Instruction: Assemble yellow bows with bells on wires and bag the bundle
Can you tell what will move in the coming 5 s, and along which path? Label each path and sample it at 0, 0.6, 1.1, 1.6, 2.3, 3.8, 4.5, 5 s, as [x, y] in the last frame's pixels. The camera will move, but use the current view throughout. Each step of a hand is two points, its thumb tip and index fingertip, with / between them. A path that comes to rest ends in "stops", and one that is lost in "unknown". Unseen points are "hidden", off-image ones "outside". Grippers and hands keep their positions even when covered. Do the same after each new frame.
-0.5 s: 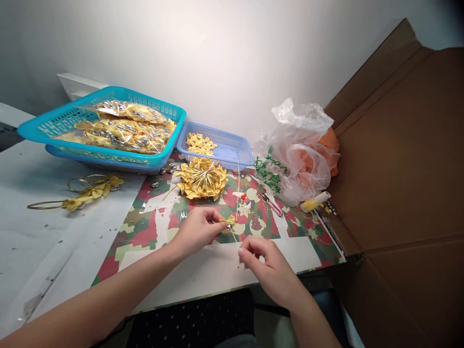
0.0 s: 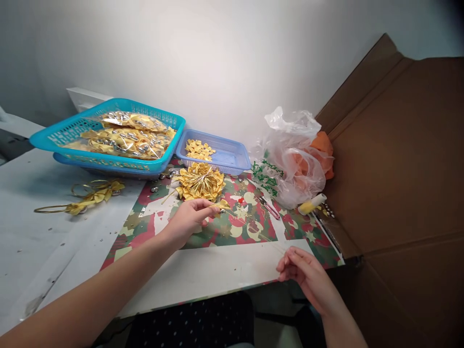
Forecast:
yellow bow with silver bell: [223, 206] [225, 210] [233, 234] [228, 254] [206, 267] [228, 224] [210, 316] [215, 312]
gold wire ring: [213, 207] [215, 210] [213, 231] [209, 245] [185, 256] [217, 216] [200, 309] [207, 301]
thin gold thread: [265, 239] [265, 233] [271, 247] [253, 246] [232, 223] [247, 208] [255, 218] [249, 220]
left hand: [222, 209]/[215, 215] [225, 214]/[217, 217] [229, 234]/[220, 234] [225, 250]/[218, 249] [204, 260]/[197, 256] [226, 224]/[221, 225] [204, 343]/[205, 319] unknown
right hand: [287, 249]/[284, 267] [326, 254]/[324, 272] [304, 252]/[313, 270] [282, 224]/[291, 232] [249, 187]/[261, 195] [238, 218]/[258, 213] [269, 169]/[274, 175] [263, 161]/[259, 160]

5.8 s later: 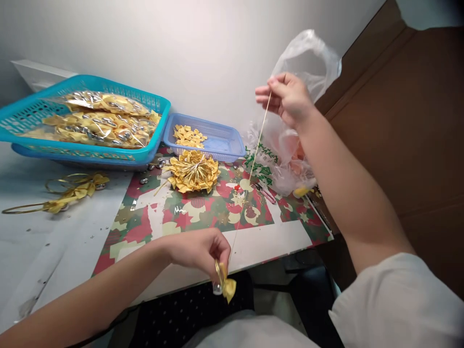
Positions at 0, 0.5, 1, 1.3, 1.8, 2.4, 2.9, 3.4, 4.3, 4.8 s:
yellow bow with silver bell: [226, 286] [232, 227] [217, 197] [218, 197] [222, 199] [224, 202] [225, 204] [225, 205] [227, 203] [224, 205]
gold wire ring: [219, 275] [223, 220] [207, 196] [207, 196] [210, 199] [212, 198] [213, 201] [214, 212] [217, 211] [217, 198]
thin gold thread: [252, 172] [235, 154] hidden hidden hidden hidden hidden hidden hidden hidden
left hand: [222, 289]/[220, 276] [228, 229]/[219, 229] [217, 197]/[208, 194] [217, 201]/[211, 197] [222, 201]/[217, 199] [225, 205]/[220, 208] [225, 207]/[221, 209] [223, 207]/[224, 205] [225, 207]/[222, 204] [224, 202]/[222, 206]
right hand: [276, 77]/[270, 94] [249, 78]/[248, 86] [228, 197]/[227, 205] [227, 200]/[225, 205] [234, 200]/[235, 211] [231, 205]/[235, 215] stops

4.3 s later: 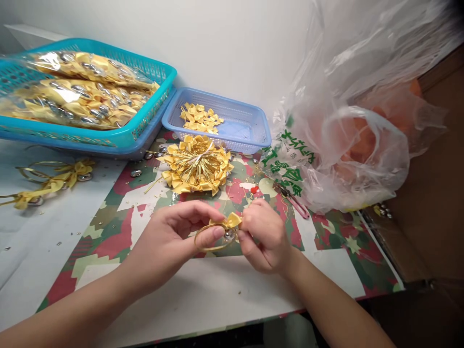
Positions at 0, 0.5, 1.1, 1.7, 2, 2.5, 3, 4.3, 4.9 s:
yellow bow with silver bell: [231, 224] [226, 227] [222, 216] [210, 213] [224, 222] [227, 228] [223, 226] [219, 220] [222, 217]
gold wire ring: [212, 238] [216, 214] [213, 216] [214, 207] [215, 221] [237, 233] [260, 246] [249, 245] [286, 222]
left hand: [227, 232]/[223, 225] [226, 224]/[224, 226] [227, 223]/[223, 215] [220, 213]/[217, 217] [225, 228]/[223, 220] [231, 233]/[223, 228] [230, 229]/[221, 226] [227, 219]/[218, 216] [221, 214]/[212, 212]
right hand: [242, 231]/[249, 247] [240, 227]/[247, 244] [268, 202]/[263, 214] [274, 194]/[257, 197] [235, 229]/[228, 209] [278, 182]/[266, 191] [227, 236]/[235, 233] [216, 233]/[226, 224] [242, 219]/[249, 225]

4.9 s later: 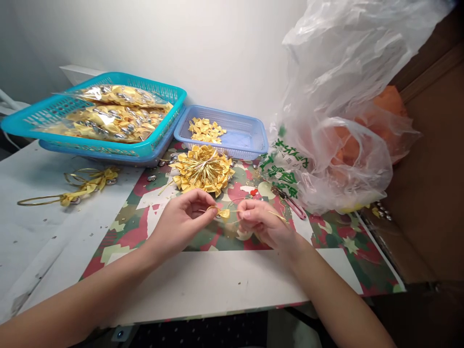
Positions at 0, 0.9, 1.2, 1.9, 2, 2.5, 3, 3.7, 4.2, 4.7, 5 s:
yellow bow with silver bell: [223, 213] [214, 203] [224, 244] [222, 228] stops
gold wire ring: [278, 217] [280, 217] [282, 195] [239, 216] [233, 212] [225, 203] [228, 205] [228, 203] [225, 208] [225, 215] [222, 218]
left hand: [222, 210]/[215, 209] [209, 204]/[205, 199] [219, 241]/[221, 237] [228, 221]/[229, 220] [225, 215]/[226, 218] [216, 202]/[214, 211] [223, 209]/[218, 217] [228, 211]/[225, 219] [228, 212]/[220, 214] [228, 213]/[219, 216] [228, 212]/[217, 217]
right hand: [240, 214]/[246, 220] [246, 201]/[256, 220] [264, 179]/[266, 182] [237, 211]/[237, 216] [239, 208]/[238, 214] [237, 209]/[245, 218] [235, 207]/[227, 218] [231, 209]/[231, 205] [225, 218]/[232, 212] [224, 222]/[236, 214] [221, 222]/[232, 221]

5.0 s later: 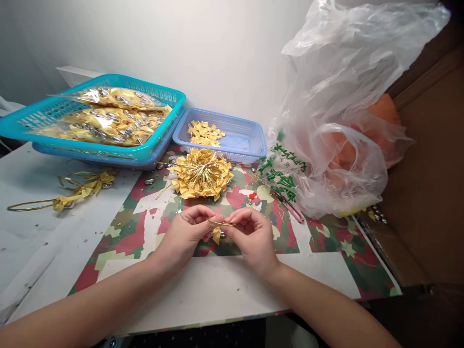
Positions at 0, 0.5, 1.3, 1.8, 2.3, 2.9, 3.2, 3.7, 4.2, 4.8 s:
left hand: [227, 217]/[216, 222] [230, 219]/[219, 225] [230, 214]/[227, 219] [226, 212]/[228, 222] [230, 220]/[229, 220] [227, 218]/[223, 217] [227, 220]/[226, 220] [222, 219]/[226, 225] [221, 223]/[228, 219] [228, 222]/[228, 224]
right hand: [220, 228]/[231, 226] [226, 220]/[233, 223] [228, 222]/[237, 224] [230, 222]/[236, 226] [231, 219]/[237, 226] [225, 224]/[226, 226] [232, 222]/[224, 231] stops

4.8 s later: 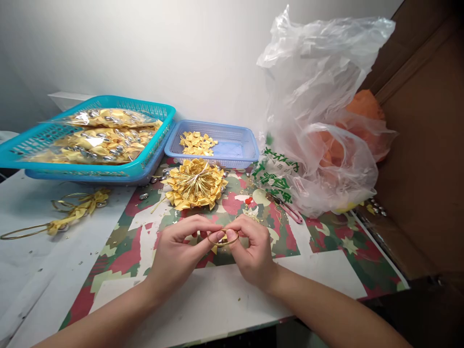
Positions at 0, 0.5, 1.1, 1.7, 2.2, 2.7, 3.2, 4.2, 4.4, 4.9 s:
yellow bow with silver bell: [220, 242] [220, 242] [220, 242] [220, 242] [220, 242] [217, 239] [213, 232] [217, 224] [221, 222] [216, 225]
gold wire ring: [223, 238] [222, 239] [223, 240] [222, 241] [220, 242] [233, 234] [224, 243] [225, 235] stops
left hand: [222, 231]/[223, 232] [222, 234]/[222, 233] [222, 234]/[222, 233] [220, 234]/[221, 234] [219, 235]/[220, 239] [217, 246]/[209, 240] [221, 236]/[215, 241] [225, 234]/[218, 227] [222, 234]/[221, 234] [226, 233]/[216, 223]
right hand: [229, 231]/[222, 241] [227, 234]/[220, 241] [229, 231]/[221, 238] [228, 232]/[221, 239] [226, 235]/[223, 238] [229, 228]/[230, 236] [226, 236]/[223, 241] [228, 227]/[226, 235] stops

